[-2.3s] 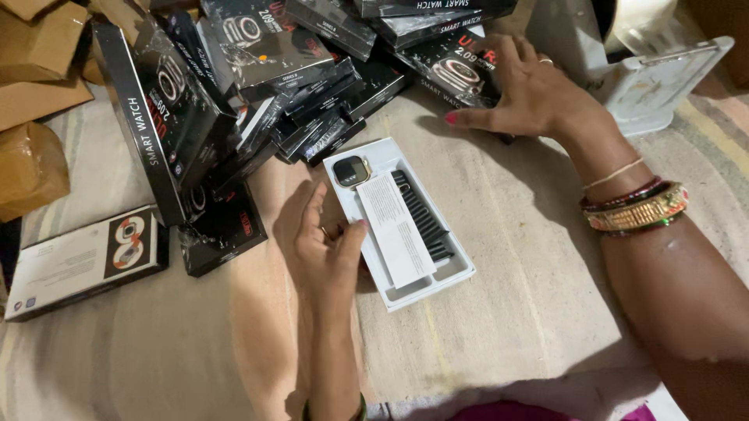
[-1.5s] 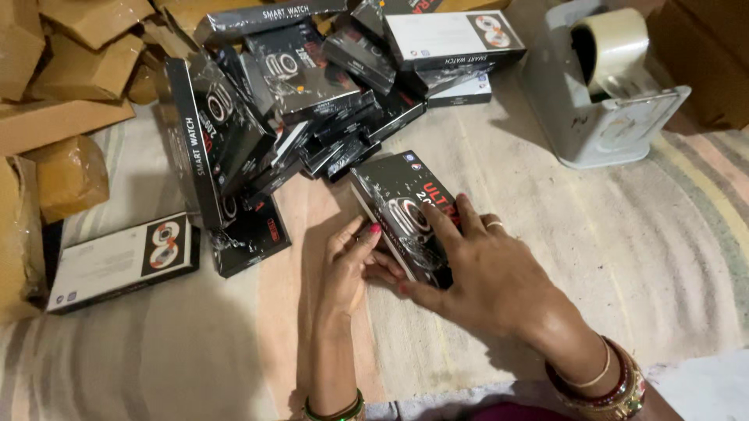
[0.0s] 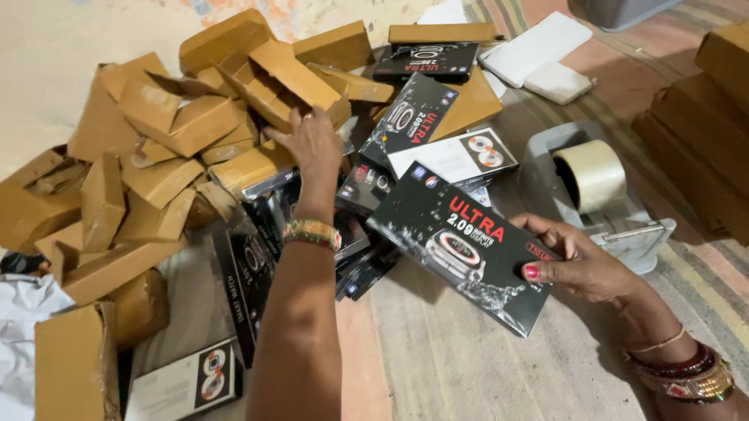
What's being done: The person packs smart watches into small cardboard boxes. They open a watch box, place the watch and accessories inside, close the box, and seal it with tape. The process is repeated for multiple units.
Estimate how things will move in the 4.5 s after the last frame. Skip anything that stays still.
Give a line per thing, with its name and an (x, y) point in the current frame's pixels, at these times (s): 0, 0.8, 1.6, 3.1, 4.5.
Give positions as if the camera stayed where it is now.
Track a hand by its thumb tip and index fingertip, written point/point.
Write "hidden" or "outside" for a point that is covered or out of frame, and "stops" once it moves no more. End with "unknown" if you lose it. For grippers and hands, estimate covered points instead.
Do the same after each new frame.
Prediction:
black watch box lid: (466, 246) (636, 194) (356, 370) (450, 346) (467, 356)
brown cardboard box with long flaps: (287, 88) (437, 348) (462, 377) (425, 343) (446, 347)
left hand: (328, 131)/(316, 109) (347, 410)/(369, 395) (459, 420)/(453, 383) outside outside/(436, 416)
right hand: (522, 274)/(497, 236) (715, 233)/(680, 178) (446, 322)/(425, 289) (475, 328)/(470, 275) (512, 349)/(482, 288)

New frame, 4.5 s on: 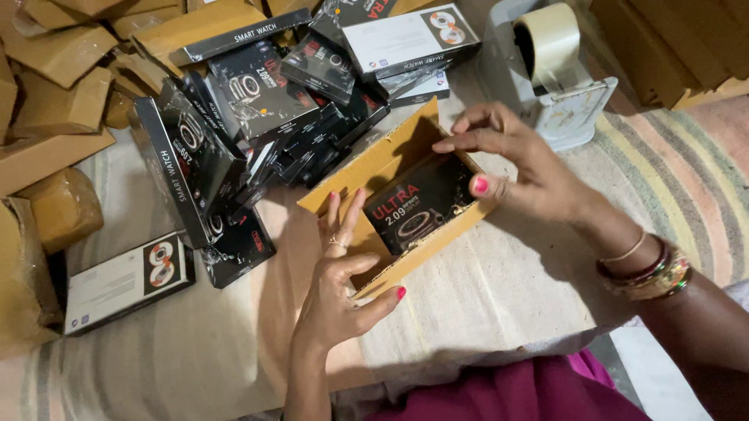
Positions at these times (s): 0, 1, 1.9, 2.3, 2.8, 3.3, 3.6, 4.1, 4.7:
strip of clear tape: hidden hidden hidden hidden (579, 71) (567, 98) (570, 107) (591, 136) (383, 197)
left hand: (395, 290)/(393, 271) (363, 258)/(326, 234) (446, 243)/(401, 189) (444, 240)/(385, 187) (447, 236)/(406, 194) (448, 234)/(402, 185) (448, 239)/(391, 185) (452, 239)/(392, 183) (433, 248)/(354, 169)
right hand: (466, 194)/(441, 146) (453, 183)/(426, 146) (447, 180)/(432, 161) (552, 87)/(587, 69) (609, 74)/(613, 81) (577, 111)/(583, 117) (579, 119)/(587, 121) (597, 146)/(604, 147) (408, 200)/(407, 182)

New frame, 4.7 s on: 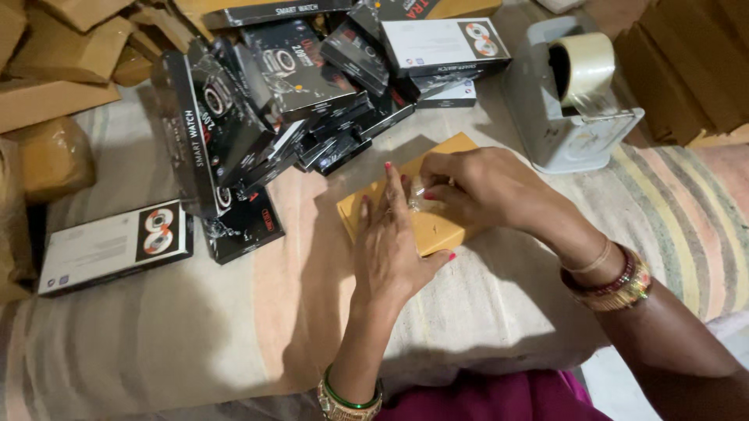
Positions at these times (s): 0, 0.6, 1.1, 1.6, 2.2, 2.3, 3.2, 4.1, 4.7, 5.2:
brown cardboard box with long flaps: (419, 201) (418, 203) (442, 192) (429, 210) (428, 215) (430, 217) (448, 211) (432, 217) (525, 155) hidden
strip of clear tape: (415, 193) (427, 198) (427, 198) (427, 198) (427, 198) (427, 198) (427, 198) (427, 198) (538, 146) hidden
left hand: (451, 253)/(384, 162) (452, 257)/(366, 168) (461, 257)/(349, 186) (437, 239)/(342, 187) (370, 238)/(340, 221) (370, 238)/(342, 214) (403, 242)/(342, 203) (390, 239)/(345, 204) (372, 252)/(325, 207) (385, 249)/(351, 216)
right hand: (434, 201)/(435, 182) (425, 165)/(451, 93) (361, 204)/(352, 158) (427, 159)/(427, 120) (456, 140)/(476, 157) (460, 133)/(474, 148) (392, 214)/(391, 165) (458, 167)/(456, 131) (613, 133)/(646, 52) unknown

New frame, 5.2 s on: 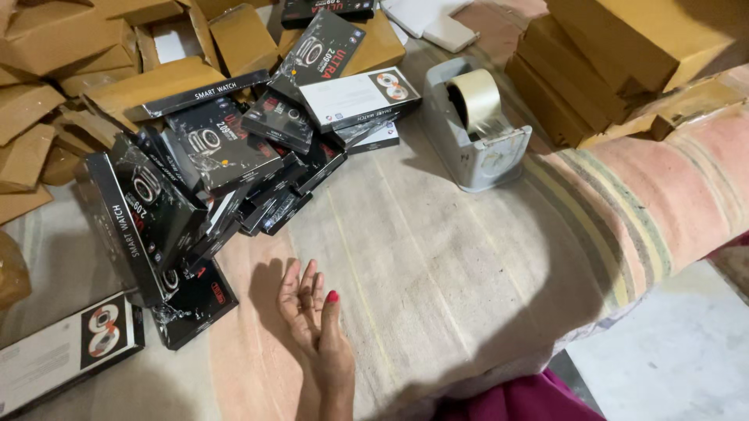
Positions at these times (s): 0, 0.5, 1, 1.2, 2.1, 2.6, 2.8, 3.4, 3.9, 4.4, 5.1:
brown cardboard box with end flap: (154, 87) (154, 87) (154, 87) (154, 87) (154, 87) (154, 87) (154, 87) (154, 87) (154, 87) (155, 95) outside
black Ultra smart watch box: (367, 126) (367, 126) (367, 126) (351, 130) (378, 191) (347, 209) (333, 203) (357, 128) (397, 92) (390, 97) (408, 93)
left hand: (336, 294)/(299, 269) (342, 292)/(307, 265) (343, 288)/(321, 262) (345, 285)/(328, 263) (332, 285)/(322, 271) (328, 272)/(310, 249) (349, 239)/(294, 206) (385, 176)/(328, 151) (163, 75)/(111, 57) (138, 119)/(94, 127) (125, 64)/(122, 49)

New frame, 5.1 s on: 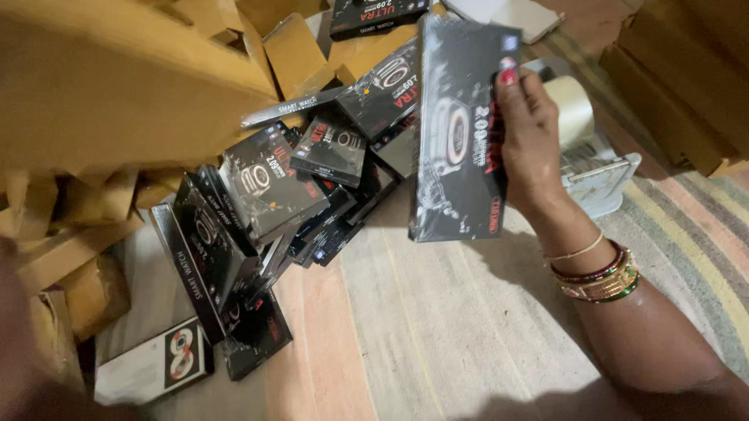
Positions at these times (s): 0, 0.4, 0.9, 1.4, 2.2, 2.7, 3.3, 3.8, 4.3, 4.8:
brown cardboard box with end flap: (123, 88) (383, 321) (421, 309) (428, 298) (416, 319) (415, 321) (406, 324) (405, 322) (404, 317) (416, 262)
black Ultra smart watch box: (466, 131) (484, 119) (550, 84) (505, 92) (471, 123) (490, 125) (439, 139) (402, 190) (383, 225) (389, 192)
left hand: (146, 154)/(140, 141) (342, 300)/(346, 283) (460, 230)/(439, 214) (426, 230)/(403, 221) (406, 247)/(370, 199) (404, 253)/(357, 196) (388, 253)/(350, 208) (390, 255)/(353, 214) (390, 263)/(351, 215) (388, 230)/(337, 175)
right hand: (499, 78)/(486, 87) (529, 67)/(521, 83) (663, 39)/(621, 33) (613, 61)/(595, 41) (549, 84)/(532, 66) (559, 72)/(558, 40) (488, 104)/(513, 54) (427, 186)/(427, 138) (416, 229)/(409, 210) (427, 199)/(421, 185)

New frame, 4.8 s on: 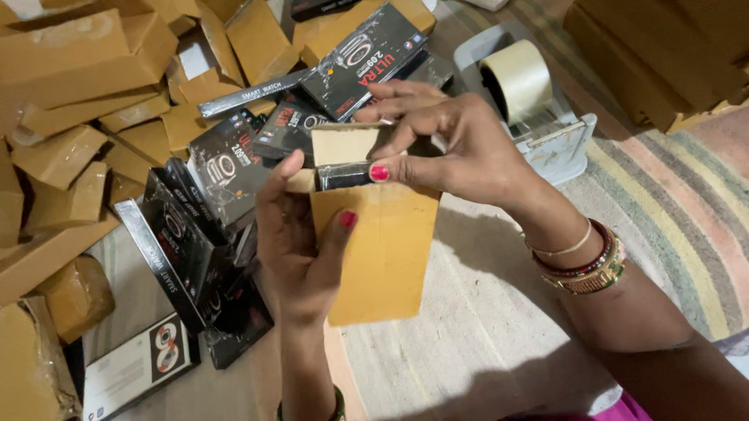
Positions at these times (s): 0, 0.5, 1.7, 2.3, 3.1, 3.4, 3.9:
brown cardboard box with end flap: (377, 243) (363, 251) (361, 259) (358, 261) (348, 277) (343, 280) (341, 277)
left hand: (349, 214)/(294, 162) (329, 220)/(294, 197) (300, 223)/(295, 215) (317, 197)/(310, 206) (299, 220)/(267, 206) (285, 227)/(276, 221) (296, 231)/(267, 207)
right hand: (387, 181)/(381, 167) (403, 143)/(364, 90) (392, 191)/(358, 178) (369, 189)/(346, 158) (358, 203)/(350, 191) (352, 220)/(353, 213) (356, 210)/(341, 198)

